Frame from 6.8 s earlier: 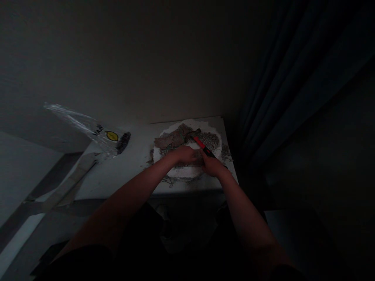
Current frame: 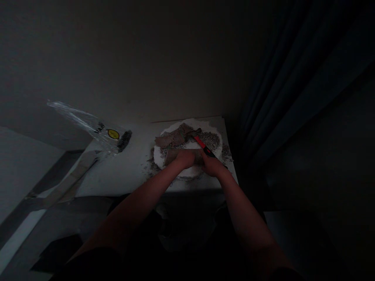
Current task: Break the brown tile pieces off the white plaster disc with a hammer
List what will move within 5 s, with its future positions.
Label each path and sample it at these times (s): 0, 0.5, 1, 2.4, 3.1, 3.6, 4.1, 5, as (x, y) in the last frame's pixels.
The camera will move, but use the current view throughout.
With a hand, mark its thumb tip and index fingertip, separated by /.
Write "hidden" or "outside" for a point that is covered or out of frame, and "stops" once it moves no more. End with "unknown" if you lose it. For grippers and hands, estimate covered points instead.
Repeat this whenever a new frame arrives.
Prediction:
left hand: (193, 159)/(192, 160) (194, 161)/(192, 160) (193, 159)/(192, 160) (194, 159)/(191, 159) (193, 159)/(190, 159) (179, 165)/(176, 172) (157, 169)/(156, 167) (196, 161)/(197, 159)

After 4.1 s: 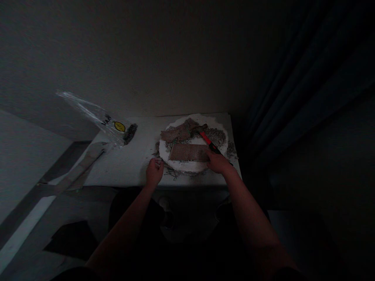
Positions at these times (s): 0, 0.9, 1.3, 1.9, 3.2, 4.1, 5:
left hand: (163, 162)/(161, 160) (202, 156)/(202, 154) stops

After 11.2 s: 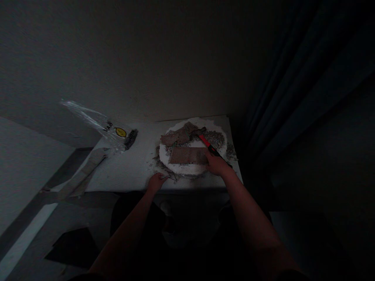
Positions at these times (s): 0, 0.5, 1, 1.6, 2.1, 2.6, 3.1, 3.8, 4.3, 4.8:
left hand: (165, 178)/(163, 178) (202, 160)/(203, 158) stops

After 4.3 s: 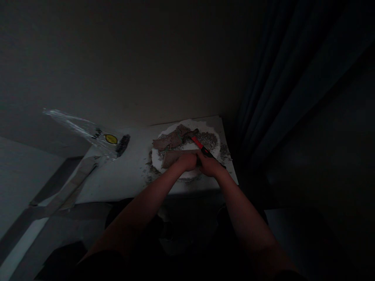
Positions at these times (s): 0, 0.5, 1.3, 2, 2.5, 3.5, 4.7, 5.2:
rectangular brown tile piece: (181, 158) (181, 158) (182, 158) (181, 158) (182, 158) (183, 159) (174, 166) (181, 159)
left hand: (198, 162)/(197, 162) (197, 161)/(195, 162) (197, 161)/(194, 161) (197, 160)/(194, 157) (194, 162)/(195, 163) (174, 157)/(174, 158) (156, 187)/(156, 183) unknown
right hand: (201, 168)/(196, 151) (201, 167)/(196, 151) (200, 167)/(197, 151) (200, 166)/(197, 150) (200, 166)/(192, 152) (202, 166)/(200, 145) (195, 182)/(193, 166) (194, 165)/(190, 156)

